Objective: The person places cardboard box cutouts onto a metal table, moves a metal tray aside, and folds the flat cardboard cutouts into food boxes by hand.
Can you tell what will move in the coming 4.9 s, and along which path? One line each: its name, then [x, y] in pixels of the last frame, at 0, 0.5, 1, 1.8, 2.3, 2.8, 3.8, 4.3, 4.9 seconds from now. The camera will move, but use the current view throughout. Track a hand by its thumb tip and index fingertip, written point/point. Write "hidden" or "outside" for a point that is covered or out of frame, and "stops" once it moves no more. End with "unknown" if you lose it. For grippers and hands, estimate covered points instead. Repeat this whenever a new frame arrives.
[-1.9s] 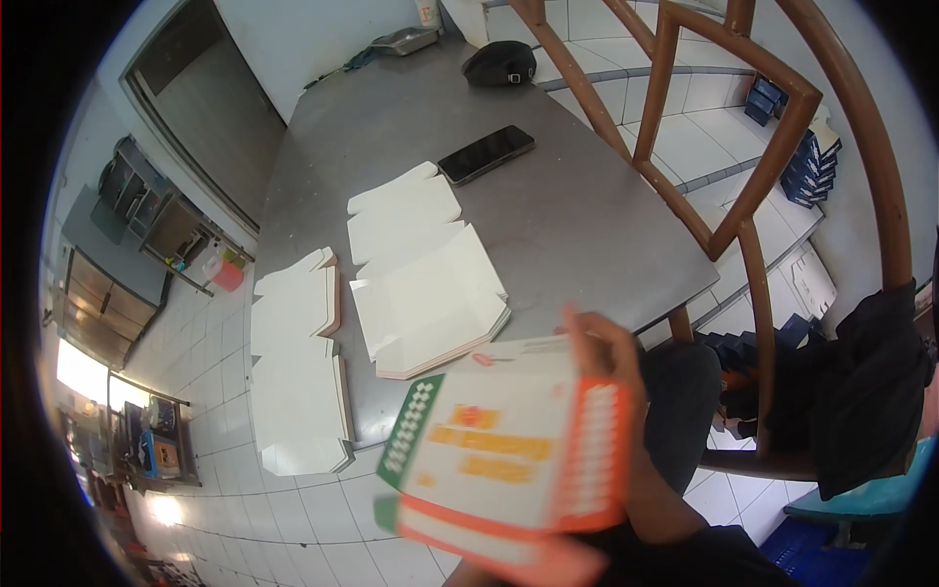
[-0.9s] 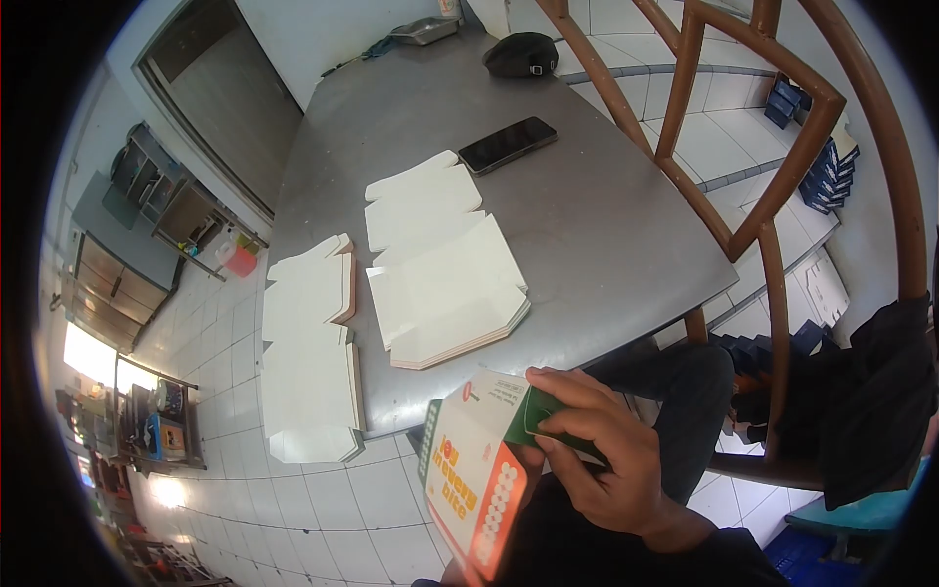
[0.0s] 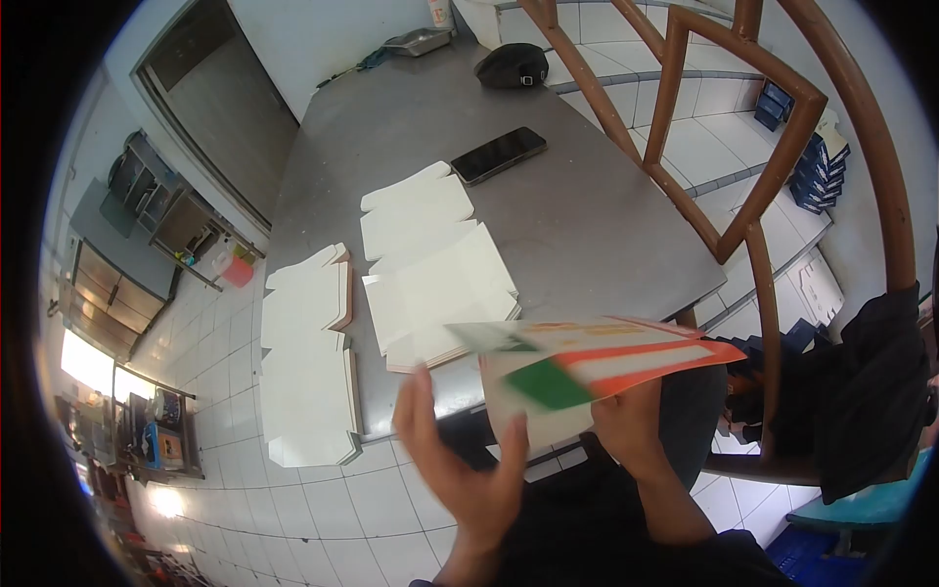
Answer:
printed cardboard food box: [572, 367] [641, 373] [642, 378] [646, 382] [625, 427] [561, 414] [524, 386] [520, 396] [520, 399]
left hand: [505, 411]/[455, 373] [565, 407]/[567, 375] [566, 412]/[572, 398] [569, 408]/[559, 396] [569, 422]/[544, 417] [501, 392]/[457, 374] [495, 377]/[469, 337] [489, 347]/[432, 308] [468, 331]/[452, 307]
right hand: [582, 373]/[589, 342] [590, 405]/[594, 375] [610, 404]/[614, 379] [591, 412]/[593, 393] [579, 418]/[596, 382] [602, 434]/[645, 361] [536, 331]/[564, 312] [510, 316]/[518, 278] [518, 315]/[516, 284]

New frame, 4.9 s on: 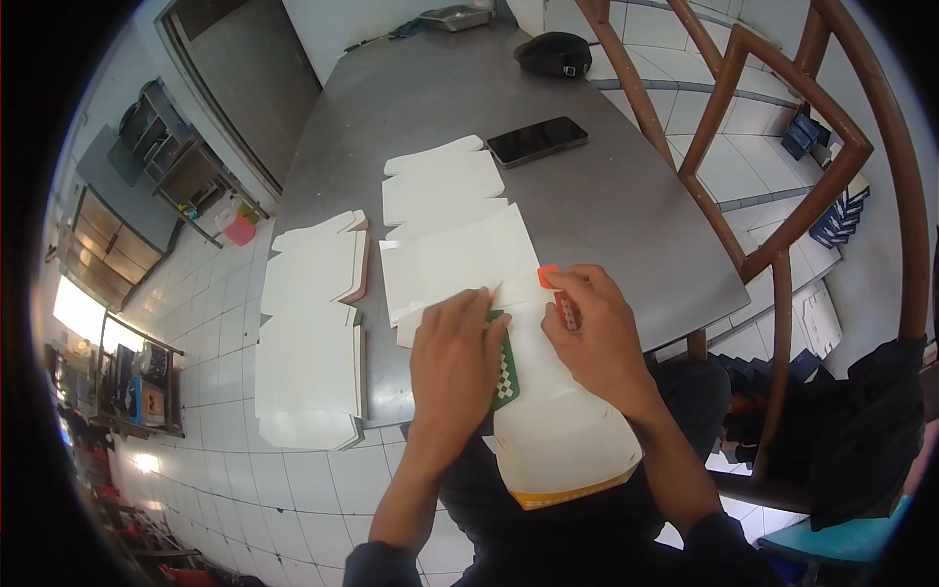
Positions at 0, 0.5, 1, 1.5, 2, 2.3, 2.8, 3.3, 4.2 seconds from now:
printed cardboard food box: [546, 399] [533, 399] [545, 404] [558, 403] [561, 415] [511, 401] [536, 417] [539, 424] [536, 431]
left hand: [500, 322]/[484, 295] [484, 296]/[473, 292] [500, 319]/[478, 307] [518, 355]/[499, 318] [522, 357]/[489, 366] [587, 457]/[541, 407] [576, 429]/[562, 426] [561, 440]/[556, 420] [531, 430]/[520, 423]
right hand: [553, 311]/[554, 279] [548, 323]/[550, 292] [558, 322]/[557, 291] [585, 324]/[582, 283] [606, 350]/[597, 310] [563, 418]/[534, 394] [589, 437]/[591, 406] [578, 446]/[586, 417] [568, 432]/[574, 415]

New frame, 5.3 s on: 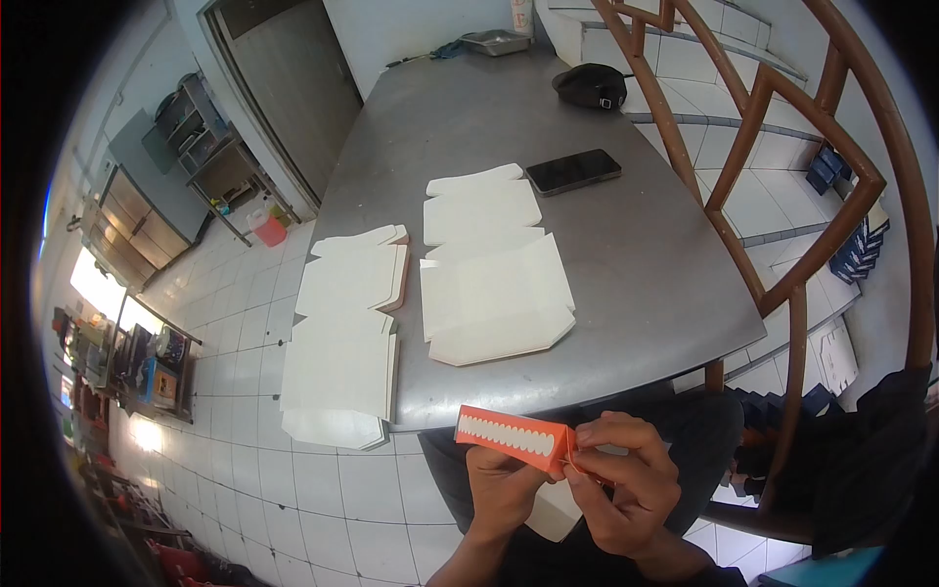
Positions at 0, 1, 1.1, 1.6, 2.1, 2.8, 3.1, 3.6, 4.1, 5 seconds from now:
printed cardboard food box: [531, 446] [501, 434] [491, 438] [483, 434] [482, 433] [571, 417] [610, 417] [619, 433] [634, 427] [625, 420]
left hand: [556, 451]/[554, 447] [547, 442]/[549, 421] [537, 445]/[544, 425] [539, 434]/[536, 407] [591, 465]/[539, 397] [538, 422]/[517, 367] [579, 437]/[576, 417] [592, 464]/[584, 450] [595, 462]/[600, 439] [595, 430]/[576, 422]
right hand: [567, 475]/[571, 458] [578, 437]/[565, 424] [561, 439]/[552, 423] [529, 457]/[528, 424] [577, 418]/[579, 403] [651, 408]/[673, 389] [594, 435]/[607, 412] [601, 453]/[608, 447] [603, 448]/[616, 434] [593, 430]/[592, 422]

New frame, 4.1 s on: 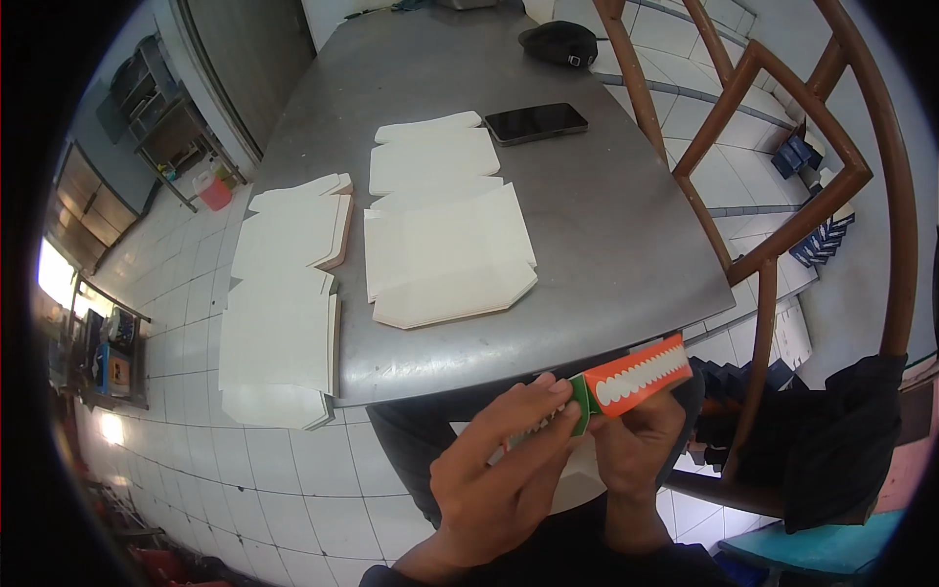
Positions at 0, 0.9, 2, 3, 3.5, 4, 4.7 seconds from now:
printed cardboard food box: [609, 393] [594, 385] [558, 459] [811, 163] [662, 228] [675, 220] [675, 220]
white-backed cardboard box cutout: [443, 214] [443, 214] [443, 214] [443, 214] [443, 214] [443, 214] [451, 232]
left hand: [564, 433]/[570, 406] [559, 396]/[540, 387] [529, 396]/[525, 375] [627, 384]/[614, 316] [679, 348]/[679, 303] [689, 356]/[689, 297] [448, 356]/[415, 332]
right hand: [572, 416]/[586, 400] [558, 396]/[557, 387] [598, 415]/[592, 430] [854, 284]/[861, 257] [695, 301]/[694, 295] [591, 285]/[589, 251] [504, 347]/[493, 280]

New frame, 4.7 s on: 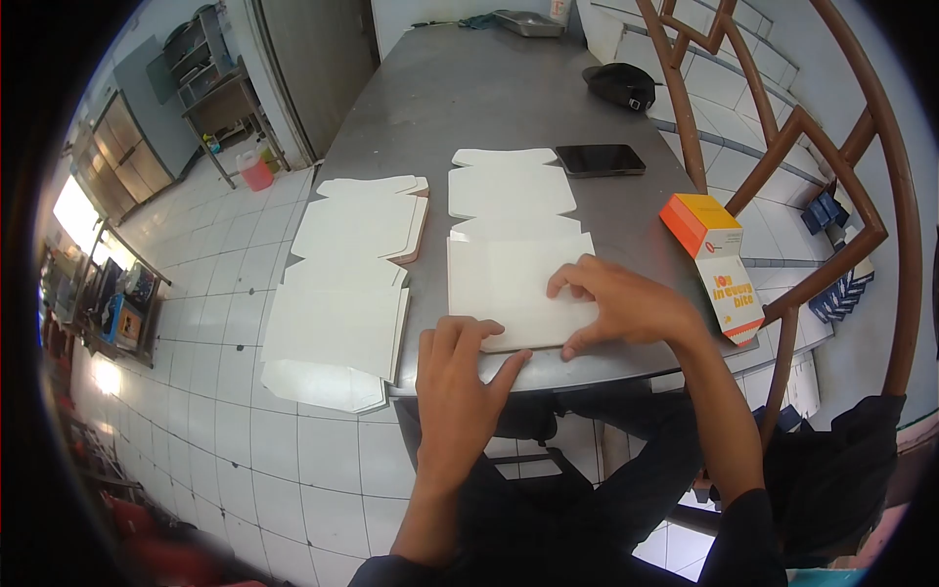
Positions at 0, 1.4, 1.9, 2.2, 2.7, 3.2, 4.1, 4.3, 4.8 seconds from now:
white-backed cardboard box cutout: [516, 249] [495, 269] [533, 311] [505, 285] [560, 320] [582, 295] [570, 285] [566, 277] [561, 270]
left hand: [517, 359]/[492, 333] [473, 377]/[434, 324] [503, 382]/[484, 366] [568, 400]/[542, 384] [560, 429]/[531, 349] [548, 388]/[538, 380] [608, 377]/[603, 366] stops
right hand: [567, 358]/[561, 298] [626, 398]/[600, 384] [615, 392]/[631, 368] [589, 406]/[606, 367] [632, 399]/[638, 365] [618, 385]/[636, 375] [633, 353]/[626, 351] [632, 352]/[629, 349] [624, 375]/[628, 366]

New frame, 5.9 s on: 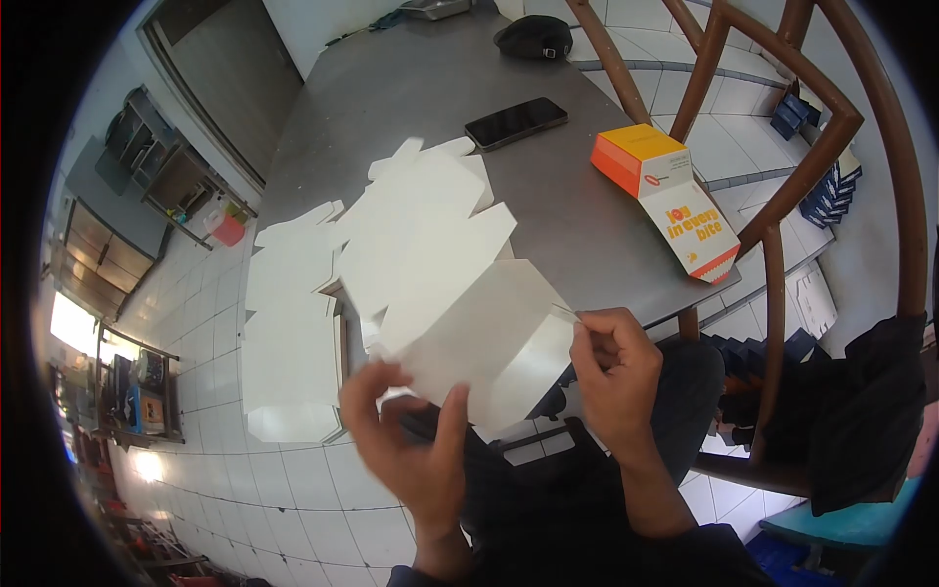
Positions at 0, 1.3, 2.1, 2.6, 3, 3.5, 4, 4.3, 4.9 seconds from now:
white-backed cardboard box cutout: [448, 291] [464, 259] [459, 268] [459, 268] [477, 269] [514, 265] [503, 256] [528, 300] [558, 330]
left hand: [452, 394]/[381, 359] [503, 393]/[495, 378] [510, 390]/[498, 380] [520, 395]/[502, 371] [506, 392]/[494, 381] [504, 393]/[493, 378] [514, 400]/[494, 389] [493, 403]/[474, 412] [518, 401]/[475, 351]
right hand: [575, 329]/[580, 321] [519, 380]/[517, 370] [531, 381]/[520, 362] [535, 385]/[513, 359] [517, 386]/[519, 374] [520, 390]/[513, 374] [524, 384]/[514, 377] [576, 335]/[629, 286] [612, 375]/[637, 326]

